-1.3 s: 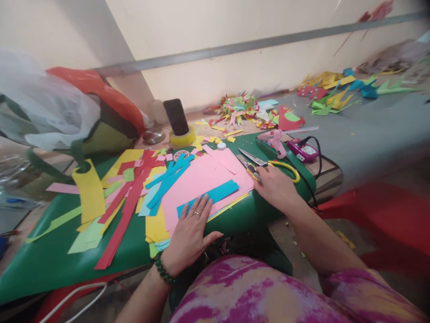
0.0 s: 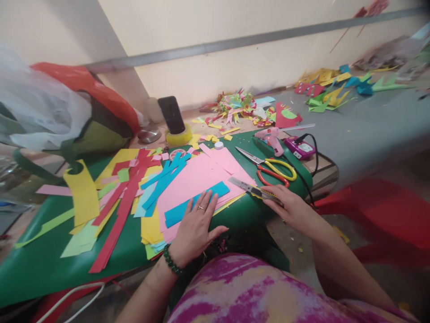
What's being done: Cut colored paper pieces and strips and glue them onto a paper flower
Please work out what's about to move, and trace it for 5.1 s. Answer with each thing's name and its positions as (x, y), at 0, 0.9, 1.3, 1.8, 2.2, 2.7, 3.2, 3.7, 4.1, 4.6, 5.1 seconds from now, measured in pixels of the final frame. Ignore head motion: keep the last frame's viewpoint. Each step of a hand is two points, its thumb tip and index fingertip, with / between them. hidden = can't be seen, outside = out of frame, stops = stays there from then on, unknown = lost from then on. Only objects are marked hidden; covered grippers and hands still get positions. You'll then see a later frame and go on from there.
yellow and black utility knife: (255, 191) (255, 194) (257, 199) (251, 203) (246, 207) (241, 208) (230, 213) (231, 212) (222, 215) (210, 222) (205, 224)
left hand: (227, 228)/(218, 196) (227, 227)/(220, 195) (233, 232)/(222, 196) (235, 234)/(222, 195) (233, 233)/(220, 195) (214, 241)/(204, 202) (214, 242)/(204, 201) (218, 237)/(207, 200) (200, 250)/(189, 206) (202, 252)/(191, 205) (184, 260)/(184, 208)
right hand: (267, 198)/(259, 191) (266, 200)/(257, 192) (267, 204)/(257, 197) (263, 209)/(252, 202) (258, 214)/(247, 205) (252, 215)/(242, 206) (244, 220)/(233, 210) (243, 219)/(233, 211) (238, 221)/(228, 213) (225, 229)/(215, 220) (221, 231)/(212, 222)

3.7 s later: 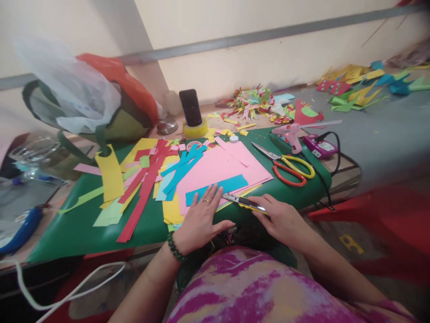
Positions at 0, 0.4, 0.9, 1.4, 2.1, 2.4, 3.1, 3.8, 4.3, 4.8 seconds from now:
yellow and black utility knife: (245, 202) (234, 204) (220, 210) (214, 212) (214, 229) (261, 163) (254, 164) stops
left hand: (232, 223)/(221, 189) (214, 234)/(203, 194) (215, 236)/(205, 193) (199, 241)/(199, 195) (193, 227)/(196, 194) (195, 202)/(192, 191) (171, 177)/(166, 181) (218, 199)/(212, 185) (200, 194)/(202, 198) (196, 190)/(191, 195)
right hand: (256, 209)/(247, 201) (251, 211)/(241, 203) (238, 217)/(228, 209) (235, 218)/(226, 210) (235, 231)/(223, 223) (268, 174)/(265, 165) (228, 190)/(222, 178) (230, 186)/(227, 187) (229, 188)/(226, 190) (231, 184)/(231, 179)

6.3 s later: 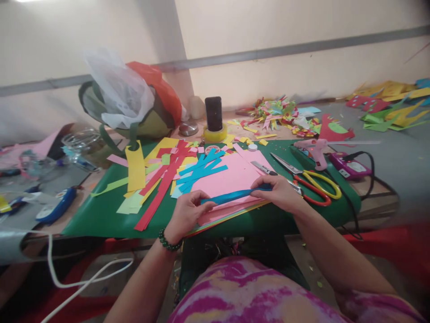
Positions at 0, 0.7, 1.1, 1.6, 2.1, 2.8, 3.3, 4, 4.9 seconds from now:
folded blue paper strip: (232, 196) (235, 197) (235, 196) (233, 194) (227, 192) (227, 193) (225, 192) (217, 197) (231, 192)
left hand: (216, 202)/(210, 204) (214, 203)/(209, 211) (209, 203)/(205, 211) (206, 201)/(203, 209) (206, 193)/(201, 201) (200, 199)/(217, 197) (199, 212)/(204, 201) (261, 222)/(248, 187) (235, 213)/(230, 191)
right hand: (250, 192)/(251, 191) (254, 192)/(257, 183) (255, 189)/(258, 180) (253, 186)/(258, 179) (246, 185)/(247, 179) (251, 196)/(246, 195) (273, 190)/(266, 195) (254, 196)/(246, 192) (250, 195)/(247, 185)

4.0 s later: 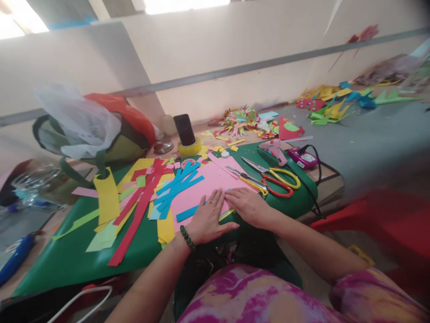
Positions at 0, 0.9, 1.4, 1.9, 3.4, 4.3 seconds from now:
yellow and black utility knife: (247, 179) (247, 179) (247, 179) (247, 179) (247, 179) (251, 197)
folded blue paper strip: (196, 211) (209, 202) (213, 221) hidden (207, 203) (212, 201)
large pink paper sheet: (208, 184) (208, 184) (203, 195) (188, 234) (211, 183) (213, 182)
light blue paper strip: hidden hidden hidden (120, 247) (142, 212) (142, 212)
left hand: (239, 226)/(226, 194) (216, 223)/(209, 202) (192, 235)/(203, 223) (128, 239)/(128, 227) (191, 210)/(199, 203) (211, 204)/(215, 205)
right hand: (230, 202)/(224, 200) (226, 202)/(223, 192) (216, 193)/(214, 180) (188, 281)/(174, 264) (234, 183)/(236, 170) (269, 204)/(256, 195)

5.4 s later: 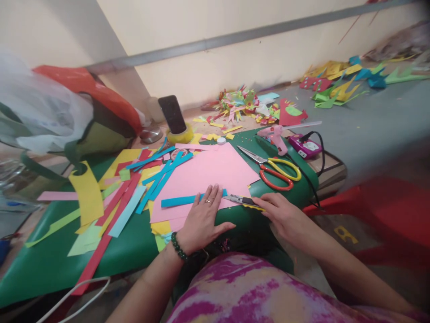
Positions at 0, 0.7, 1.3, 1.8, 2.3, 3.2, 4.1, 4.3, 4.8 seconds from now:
yellow and black utility knife: (245, 201) (238, 204) (229, 208) (227, 207) (224, 211) (218, 210) (213, 214) (210, 214) (207, 214)
left hand: (235, 225)/(224, 190) (218, 232)/(209, 196) (221, 233)/(210, 195) (215, 235)/(202, 197) (216, 236)/(202, 197) (201, 237)/(188, 200) (203, 238)/(189, 200) (202, 239)/(189, 200) (186, 240)/(175, 201)
right hand: (265, 209)/(248, 201) (259, 214)/(242, 204) (250, 220)/(233, 210) (248, 218)/(230, 208) (243, 222)/(228, 211) (236, 223)/(223, 211) (229, 225)/(215, 215) (226, 226)/(213, 215) (223, 226)/(209, 215)

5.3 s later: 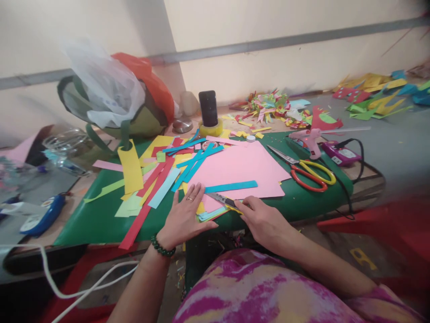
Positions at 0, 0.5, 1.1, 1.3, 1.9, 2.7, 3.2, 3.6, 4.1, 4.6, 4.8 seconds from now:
yellow and black utility knife: (228, 202) (227, 201) (219, 207) (230, 204) (243, 206) (234, 199) (226, 196) (222, 199) (222, 200) (228, 201) (229, 201)
folded blue paper strip: (226, 187) (225, 188) (225, 187) (226, 186) (223, 183) (221, 180) (219, 180) (224, 177) stops
left hand: (218, 225)/(206, 186) (210, 221)/(200, 186) (207, 218)/(200, 185) (191, 199)/(192, 181) (198, 193)/(195, 193) (200, 187)/(191, 198) (200, 186)/(193, 196) (198, 190)/(206, 180) (193, 190)/(206, 184) (201, 192)/(197, 192) (205, 192)/(198, 196)
right hand: (246, 215)/(232, 204) (246, 213)/(232, 202) (241, 221)/(224, 208) (248, 215)/(234, 205) (260, 215)/(246, 206) (251, 208)/(238, 198) (240, 205)/(229, 195) (237, 207)/(225, 198) (237, 208)/(226, 200) (245, 209)/(233, 201) (245, 209)/(233, 202)

